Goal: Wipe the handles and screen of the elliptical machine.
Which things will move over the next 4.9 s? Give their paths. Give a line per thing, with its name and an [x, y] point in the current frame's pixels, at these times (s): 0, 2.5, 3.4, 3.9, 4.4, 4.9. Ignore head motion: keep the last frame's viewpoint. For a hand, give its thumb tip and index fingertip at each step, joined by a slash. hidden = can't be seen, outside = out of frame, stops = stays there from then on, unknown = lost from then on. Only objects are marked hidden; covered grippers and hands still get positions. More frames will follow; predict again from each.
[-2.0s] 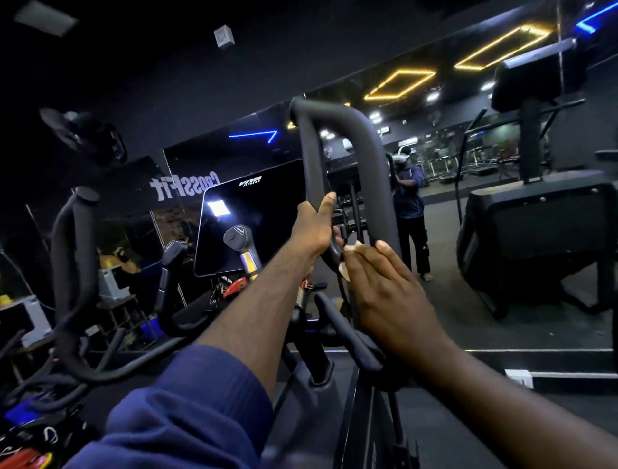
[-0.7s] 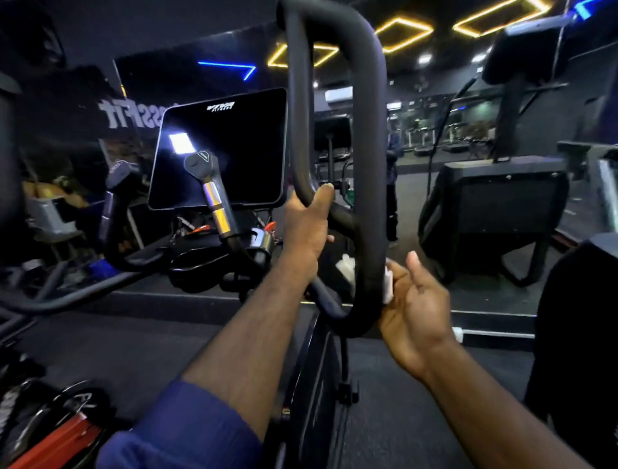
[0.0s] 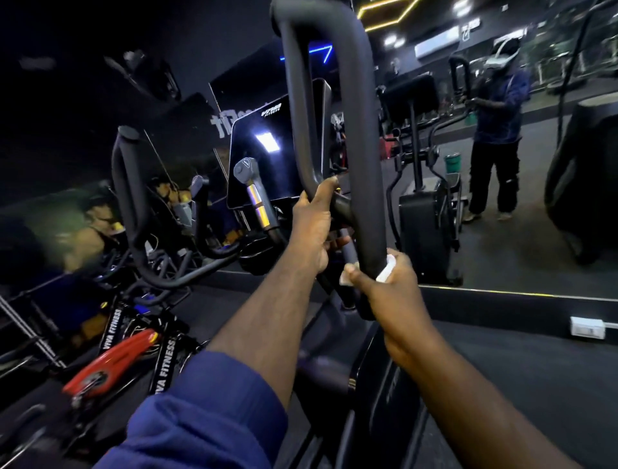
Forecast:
white cleaning wipe: [379, 271] hidden [320, 372] [251, 305] [254, 258] [228, 131]
left hand: [339, 179]/[335, 191] [358, 276]/[353, 291] [307, 316]/[304, 331] [245, 298]/[242, 300] [244, 246]/[241, 245] [227, 170]/[245, 177]
right hand: [346, 268]/[369, 248] [358, 306]/[347, 279] [291, 393]/[309, 339] [253, 300]/[258, 298] [254, 253]/[257, 250] [243, 141]/[240, 132]

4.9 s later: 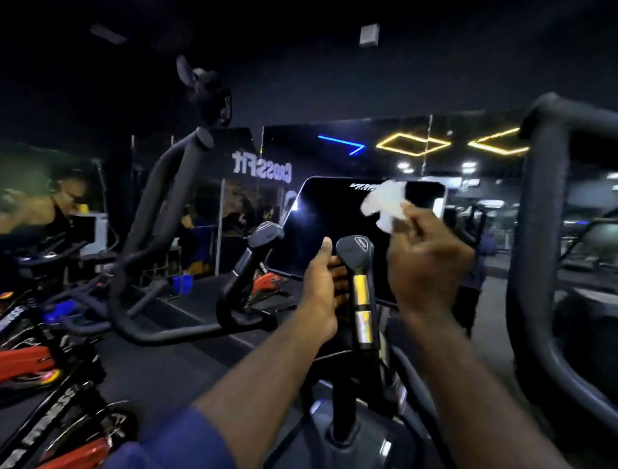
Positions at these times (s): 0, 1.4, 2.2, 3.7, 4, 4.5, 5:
white cleaning wipe: [385, 204] [342, 243] [346, 262] [348, 327] [378, 301] [380, 302] [360, 297]
left hand: [335, 241]/[352, 260] [318, 234]/[367, 241] [344, 240]/[344, 238] [370, 256]/[350, 234] [356, 235]/[346, 240] [344, 239]/[343, 250] [339, 254]/[353, 240]
right hand: [402, 225]/[399, 213] [353, 268]/[350, 247] [370, 242]/[345, 246] [350, 332]/[368, 294] [344, 337]/[347, 292] [345, 326]/[341, 295] [338, 301]/[359, 307]

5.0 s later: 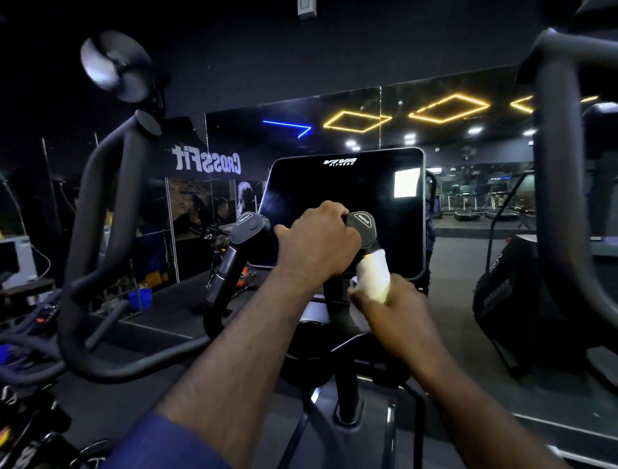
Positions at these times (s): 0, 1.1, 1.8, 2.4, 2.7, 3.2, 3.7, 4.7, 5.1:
white cleaning wipe: [372, 278] [359, 292] [392, 367] [395, 357] [390, 338] [405, 365] [389, 389] [358, 277] [380, 322]
left hand: [344, 235]/[353, 218] [374, 236]/[354, 234] [397, 271]/[353, 207] [392, 265]/[329, 242] [389, 269]/[349, 251] [398, 271]/[374, 277] [399, 260]/[373, 274] [340, 238]/[343, 272] [344, 300]/[358, 328]
right hand: [351, 287]/[371, 289] [351, 267]/[359, 270] [369, 361]/[381, 361] [364, 348]/[372, 330] [371, 344]/[375, 320] [368, 332]/[370, 335] [394, 340]/[374, 348] [326, 238]/[367, 223] [360, 331]/[377, 328]

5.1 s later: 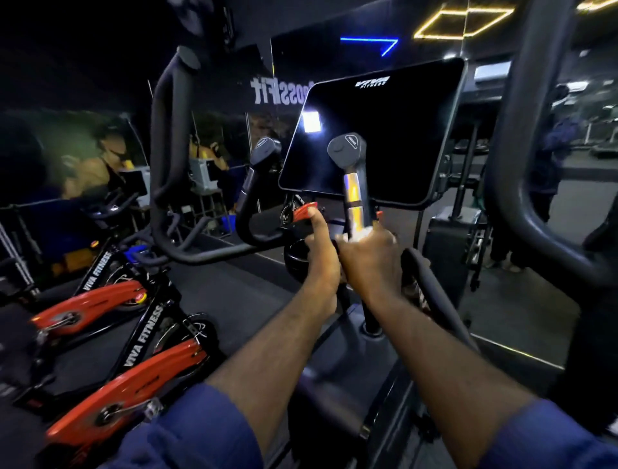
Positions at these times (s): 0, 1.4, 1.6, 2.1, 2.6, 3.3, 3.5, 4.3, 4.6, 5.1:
white cleaning wipe: [360, 235] hidden hidden hidden hidden outside outside [107, 314] [196, 286] [314, 221]

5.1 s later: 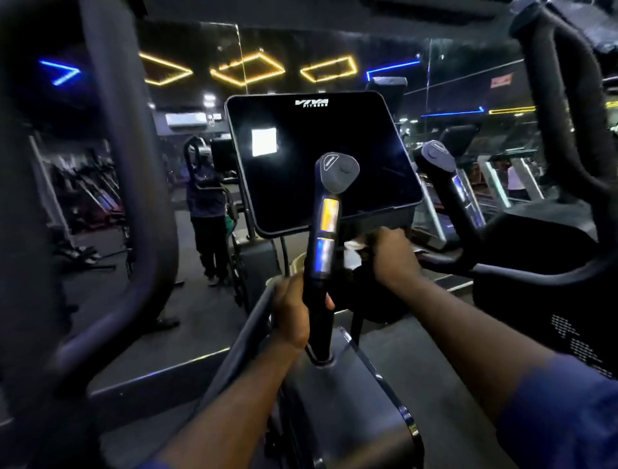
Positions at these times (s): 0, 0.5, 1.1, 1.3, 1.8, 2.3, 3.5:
white cleaning wipe: [353, 254] [357, 256] [361, 259] [338, 264] [351, 245] [335, 169] [351, 191]
left hand: [305, 268]/[329, 302] [308, 279]/[323, 311] [312, 282]/[326, 312] [308, 280]/[324, 306] [309, 250]/[335, 292] [299, 202]/[342, 244] [291, 206]/[342, 252]
right hand: [367, 251]/[362, 248] [319, 272]/[325, 266] [360, 262]/[373, 260] [344, 264]/[342, 262] [347, 236]/[343, 248] [345, 182]/[334, 157] [400, 138]/[321, 167]

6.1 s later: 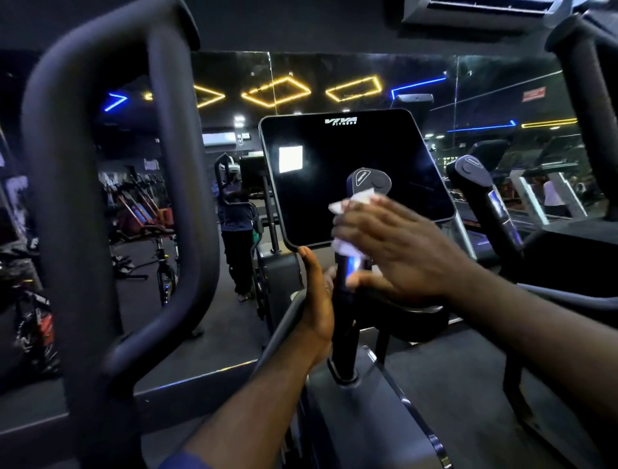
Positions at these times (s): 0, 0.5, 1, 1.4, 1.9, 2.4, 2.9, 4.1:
white cleaning wipe: [351, 218] [342, 243] [354, 208] [375, 224] [350, 173] [369, 179] [374, 175] [296, 71]
left hand: [305, 251]/[368, 270] [298, 253]/[364, 268] [307, 208]/[350, 232] [318, 205]/[338, 222] [338, 216]/[355, 242] [336, 217]/[385, 258] [337, 219]/[378, 255] [268, 56]/[275, 48]
right hand: [312, 340]/[309, 284] [322, 327]/[326, 276] [326, 271]/[337, 222] [413, 229]/[355, 218] [439, 136]/[355, 160] [354, 208]/[356, 172] [344, 219]/[361, 174] [313, 77]/[305, 27]

